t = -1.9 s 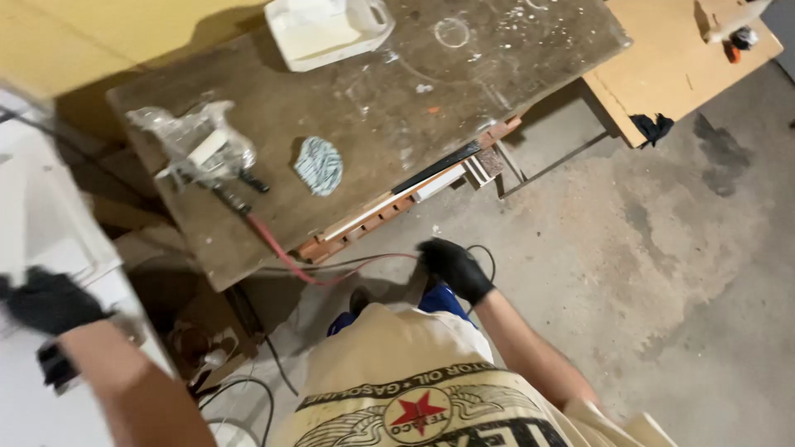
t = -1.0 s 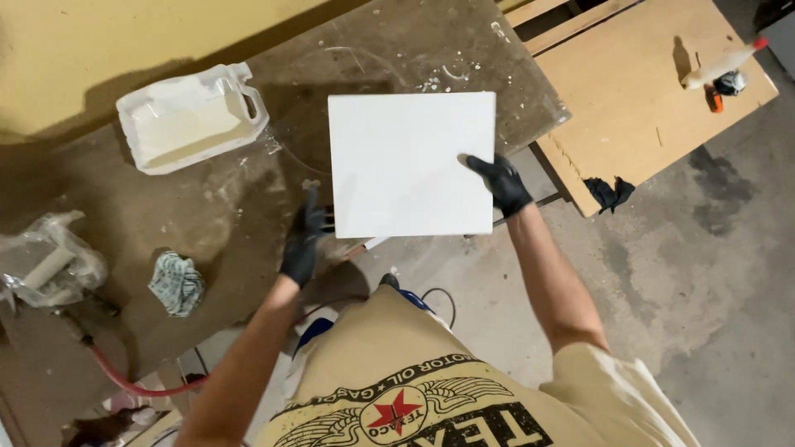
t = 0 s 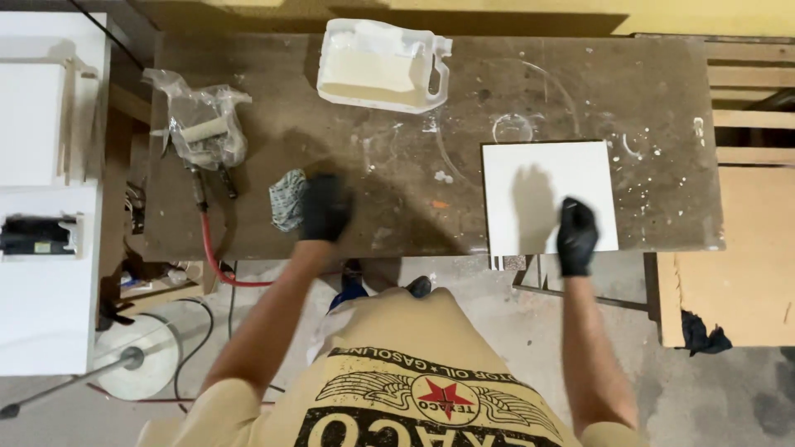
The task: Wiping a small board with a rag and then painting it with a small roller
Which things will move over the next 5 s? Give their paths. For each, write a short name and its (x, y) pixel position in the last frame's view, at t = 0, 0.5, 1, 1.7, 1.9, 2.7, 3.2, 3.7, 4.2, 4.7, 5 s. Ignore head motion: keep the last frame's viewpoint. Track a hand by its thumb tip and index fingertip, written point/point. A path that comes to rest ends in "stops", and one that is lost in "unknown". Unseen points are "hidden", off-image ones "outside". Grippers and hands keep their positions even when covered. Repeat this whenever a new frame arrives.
blue-and-white striped rag: (288, 200) (458, 195) (522, 190) hidden hidden (597, 224) (603, 177) (491, 159) (494, 170) (492, 179) (575, 219)
left hand: (356, 190)/(349, 195) (439, 212)/(449, 195) (484, 201)/(496, 166) (486, 201)/(493, 165) (488, 194)/(496, 162) (486, 201)/(496, 165) (489, 200)/(497, 165) (486, 198)/(487, 135) (481, 200)/(492, 140) (474, 162)/(490, 151) (486, 190)/(494, 152)
right hand: (561, 205)/(567, 202) (451, 201)/(466, 197) (513, 196)/(524, 189) (526, 161)/(531, 150) (547, 160)/(553, 150) (575, 217)/(590, 210) (590, 184)/(599, 179) (494, 154)/(502, 145) (482, 182)/(490, 164) (475, 184)/(487, 171) (560, 225)/(566, 216)

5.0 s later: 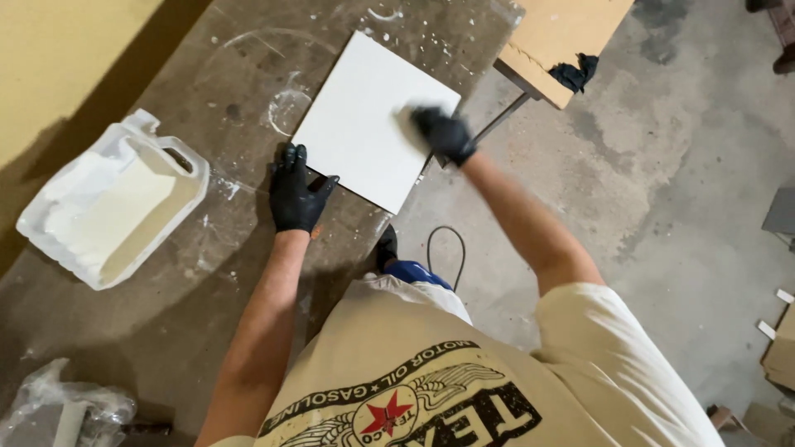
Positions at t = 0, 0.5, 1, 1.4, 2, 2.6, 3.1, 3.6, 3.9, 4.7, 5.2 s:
blue-and-white striped rag: (419, 110) (407, 136) (366, 29) (310, 111) (355, 169) (381, 142) (399, 122) (355, 239) (291, 289) (222, 353) (222, 353)
air blow gun with red hose: hidden hidden hidden hidden hidden hidden hidden hidden hidden outside (331, 247)
left hand: (335, 177)/(302, 147) (337, 178)/(302, 145) (337, 174)/(298, 143) (334, 175)/(274, 136) (320, 169)/(302, 140) (333, 172)/(296, 137) (313, 172)/(287, 139) (302, 178)/(275, 151) (255, 292)/(253, 268) (188, 442)/outside (362, 325)/(354, 307)
right hand: (415, 130)/(411, 117) (409, 155)/(403, 148) (354, 58)/(353, 39) (312, 142)/(306, 137) (362, 182)/(355, 172) (366, 50)/(364, 40) (408, 126)/(409, 113) (374, 212)/(371, 200) (280, 270)/(275, 255) outside (312, 267)/(319, 253)

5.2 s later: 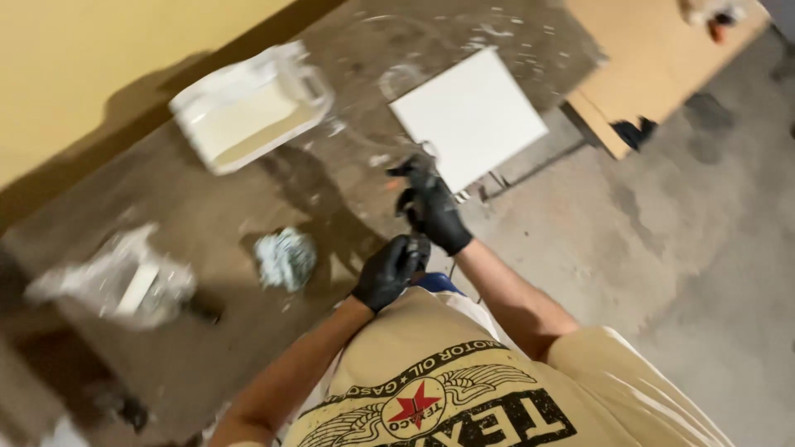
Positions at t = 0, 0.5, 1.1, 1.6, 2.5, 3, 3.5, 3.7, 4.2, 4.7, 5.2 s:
air blow gun with red hose: (419, 174) (488, 177) (538, 125) (540, 128) (532, 127) (494, 150) (494, 196) (513, 185) (555, 125) (515, 143) (359, 149)
left hand: (420, 257)/(416, 242) (469, 158)/(475, 123) (506, 113)/(503, 71) (519, 107)/(523, 68) (503, 115)/(497, 74) (455, 126)/(429, 83) (469, 196)/(483, 170) (469, 204)/(486, 180) (517, 101)/(521, 64) (458, 130)/(441, 90) (397, 234)/(400, 239)
right hand: (405, 178)/(409, 174) (484, 192)/(480, 182) (532, 137)/(526, 129) (533, 141)/(530, 136) (526, 141)/(523, 138) (490, 166)/(486, 155) (491, 211)/(486, 200) (508, 196)/(505, 191) (546, 138)/(540, 131) (508, 147)/(503, 140) (360, 139)/(345, 158)

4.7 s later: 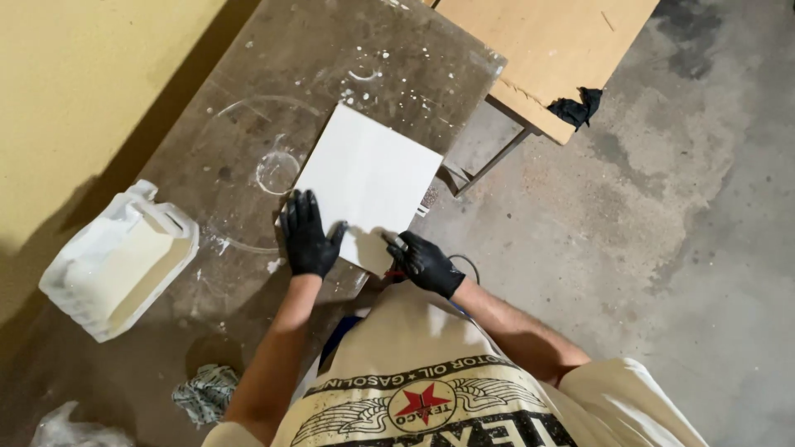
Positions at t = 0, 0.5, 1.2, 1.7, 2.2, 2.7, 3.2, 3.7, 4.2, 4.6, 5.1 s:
air blow gun with red hose: (395, 242) (219, 317) outside (110, 432) outside outside outside outside outside hidden hidden
small paint roller: outside outside outside (182, 363) (256, 337) (257, 338) (252, 352) (309, 243) (343, 179) (346, 185) (394, 135)
clear plastic bag: (75, 432) (75, 432) (75, 432) (75, 432) (90, 439) (69, 357) stops
left hand: (345, 224)/(311, 194) (291, 380)/(296, 383) outside outside outside outside (126, 414)/(121, 404) (310, 289)/(309, 275) (333, 207)/(338, 193) (337, 217)/(343, 199) (378, 162)/(384, 151)
right hand: (387, 250)/(384, 238) (215, 310)/(213, 324) outside (227, 409)/(225, 383) (283, 390)/(282, 381) (285, 386)/(284, 376) (272, 412)/(272, 400) (338, 311)/(338, 305) (414, 247)/(407, 238) (408, 272)/(404, 261) (411, 271)/(408, 265)

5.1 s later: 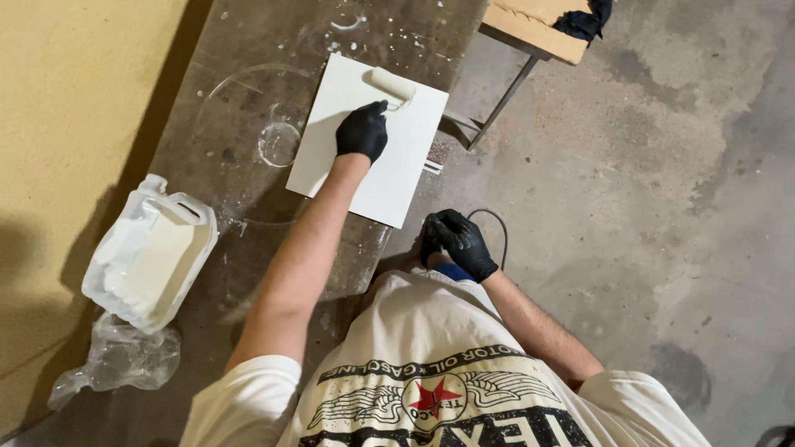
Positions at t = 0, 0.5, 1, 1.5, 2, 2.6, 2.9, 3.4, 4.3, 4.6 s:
small paint roller: (391, 89) (367, 156) (367, 191) (408, 110) (415, 113) (404, 162) (416, 139) (435, 101) (420, 140) (363, 206)
left hand: (380, 122)/(385, 108) (362, 185)/(366, 170) (360, 228)/(362, 206) (400, 143)/(404, 127) (406, 151)/(410, 134) (396, 198)/(399, 179) (409, 175)/(412, 153) (425, 135)/(429, 121) (410, 179)/(412, 157) (352, 246)/(353, 232)
right hand: (432, 225)/(428, 220) (442, 230)/(439, 221) (446, 221)/(445, 220) (457, 218)/(454, 226) (463, 224)/(459, 227) (469, 227)/(466, 234) (476, 225)/(474, 234) (479, 234)/(476, 242) (476, 237)/(473, 243) (468, 239)/(466, 243)

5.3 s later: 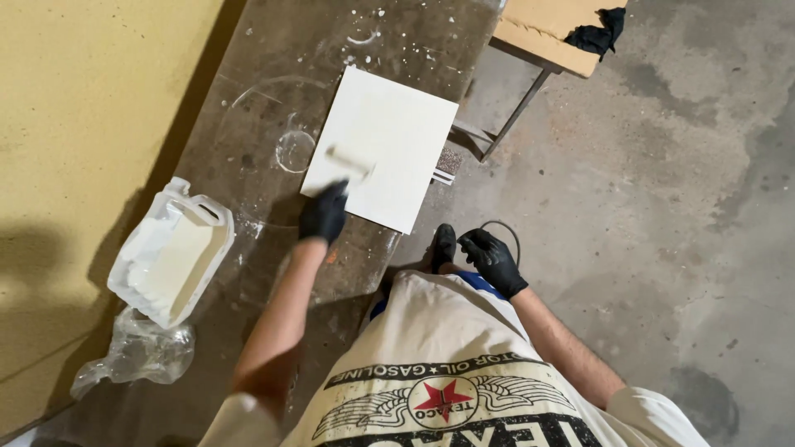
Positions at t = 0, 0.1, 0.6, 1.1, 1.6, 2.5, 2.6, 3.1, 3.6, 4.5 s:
small paint roller: (350, 164) (335, 196) (324, 191) (339, 149) (357, 86) (314, 177) (311, 181) (338, 121) (362, 86) (336, 195)
left hand: (345, 192)/(348, 178) (327, 221)/(329, 207) (317, 211)/(314, 209) (330, 168)/(331, 168) (346, 111)/(345, 110) (305, 195)/(305, 195) (302, 201)/(303, 201) (331, 138)/(325, 145) (354, 111)/(354, 112) (326, 215)/(328, 213)
right hand: (460, 241)/(459, 248) (458, 239)/(457, 247) (441, 239)/(441, 247) (448, 237)/(448, 246) (449, 239)/(449, 248) (453, 243)/(452, 249) (451, 242)/(448, 248) (462, 241)/(460, 246) (463, 241)/(461, 247) (466, 244)/(464, 252)

